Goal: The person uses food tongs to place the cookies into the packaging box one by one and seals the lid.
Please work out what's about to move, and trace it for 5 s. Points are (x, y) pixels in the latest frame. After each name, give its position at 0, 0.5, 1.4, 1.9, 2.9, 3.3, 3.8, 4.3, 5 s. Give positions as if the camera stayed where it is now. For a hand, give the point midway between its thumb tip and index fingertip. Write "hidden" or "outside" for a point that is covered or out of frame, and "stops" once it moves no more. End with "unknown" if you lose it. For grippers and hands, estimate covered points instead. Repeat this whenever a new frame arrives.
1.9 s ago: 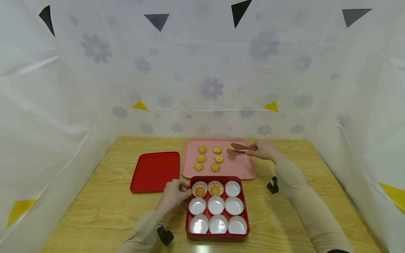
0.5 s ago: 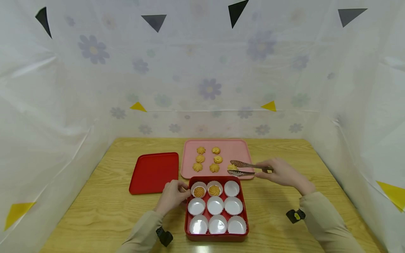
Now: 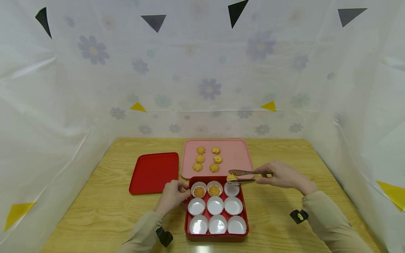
metal food tongs: (248, 176) (247, 179) (244, 183) (244, 183) (244, 184) (244, 183) (243, 183) (241, 173) (235, 166)
golden swirl cookie: (232, 178) (232, 182) (230, 186) (230, 187) (230, 189) stops
right hand: (256, 178) (254, 180) (251, 185) (250, 187) (249, 187) (248, 186) (250, 184) (248, 178) (241, 170)

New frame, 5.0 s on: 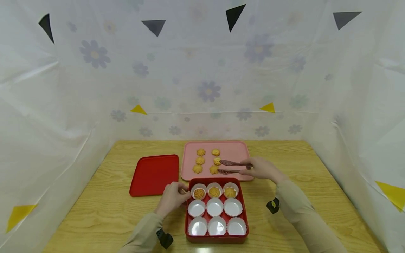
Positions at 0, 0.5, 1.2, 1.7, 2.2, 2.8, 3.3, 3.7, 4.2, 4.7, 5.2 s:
metal food tongs: (235, 167) (231, 167) (228, 170) (226, 168) (224, 168) (223, 167) (223, 166) (222, 166) (223, 164) (225, 164) (226, 167)
right hand: (241, 171) (236, 169) (234, 172) (232, 172) (229, 169) (229, 170) (230, 170) (229, 169) (229, 167) (230, 167) (232, 170)

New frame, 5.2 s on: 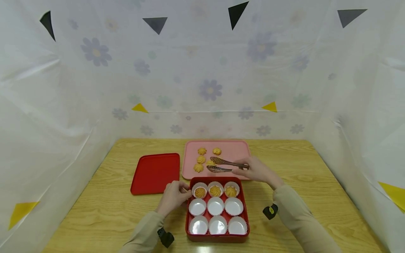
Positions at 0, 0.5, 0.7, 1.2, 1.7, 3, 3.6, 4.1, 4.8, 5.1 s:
metal food tongs: (227, 167) (227, 175) (224, 181) (220, 190) (214, 196) (212, 199) (212, 199) (215, 196) (225, 180) (230, 171)
golden swirl cookie: (211, 164) (209, 174) (206, 182) (201, 193) (198, 202) (197, 204) (198, 208) stops
right hand: (233, 169) (232, 180) (229, 185) (226, 192) (222, 199) (222, 202) (222, 202) (223, 196) (231, 184) (235, 175)

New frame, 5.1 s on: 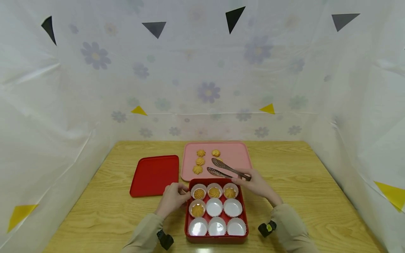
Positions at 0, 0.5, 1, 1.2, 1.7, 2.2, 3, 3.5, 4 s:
metal food tongs: (228, 172) (232, 167) (231, 163) (231, 163) (228, 161) (226, 160) stops
right hand: (233, 176) (235, 172) (236, 169) (237, 170) (237, 166) (233, 164) stops

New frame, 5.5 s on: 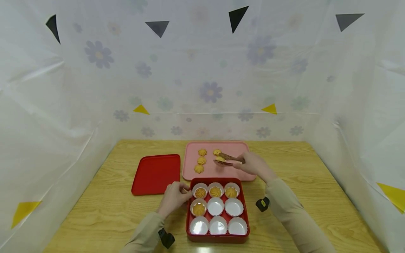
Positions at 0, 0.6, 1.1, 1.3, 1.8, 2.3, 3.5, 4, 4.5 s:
metal food tongs: (230, 161) (238, 166) (239, 180) (238, 184) (236, 190) (233, 196) (230, 199) stops
golden swirl cookie: (220, 160) (225, 163) (222, 179) (220, 184) (218, 193) (217, 201) (215, 204) stops
right hand: (237, 166) (245, 173) (245, 184) (244, 186) (241, 193) (239, 197) (238, 200) stops

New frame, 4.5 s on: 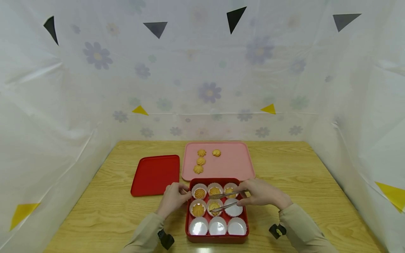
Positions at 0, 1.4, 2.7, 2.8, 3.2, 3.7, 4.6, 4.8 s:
metal food tongs: (230, 200) (232, 183) (234, 168) (235, 166) (234, 160) (231, 157) (227, 154) (226, 154)
right hand: (236, 201) (237, 187) (239, 173) (239, 171) (239, 164) (236, 163) (232, 161) (232, 160)

